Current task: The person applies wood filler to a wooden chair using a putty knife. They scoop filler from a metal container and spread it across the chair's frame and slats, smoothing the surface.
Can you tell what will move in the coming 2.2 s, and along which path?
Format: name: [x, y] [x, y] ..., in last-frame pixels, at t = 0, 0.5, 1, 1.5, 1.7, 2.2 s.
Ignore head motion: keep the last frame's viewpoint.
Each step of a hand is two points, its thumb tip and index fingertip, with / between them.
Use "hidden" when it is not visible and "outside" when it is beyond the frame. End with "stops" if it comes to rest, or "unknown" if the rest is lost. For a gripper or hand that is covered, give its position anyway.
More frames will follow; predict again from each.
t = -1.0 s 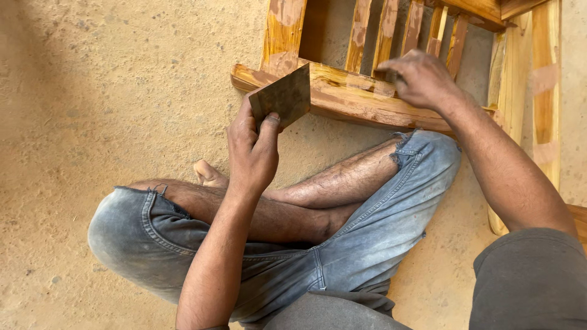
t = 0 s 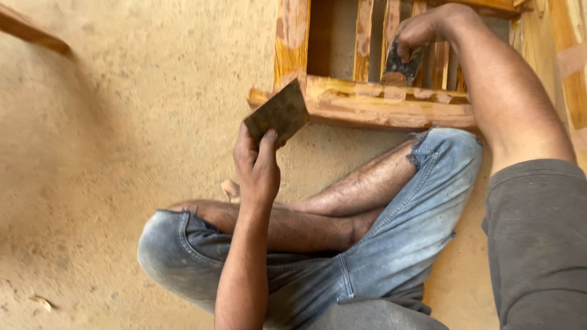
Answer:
dark putty knife with filler on its edge: [402, 63] [371, 60] [369, 62] [373, 55] outside [432, 85]
right hand: [405, 54]/[394, 54] [384, 68]/[365, 63] [380, 64]/[366, 64] [377, 48]/[367, 42] outside [437, 92]/[439, 81]

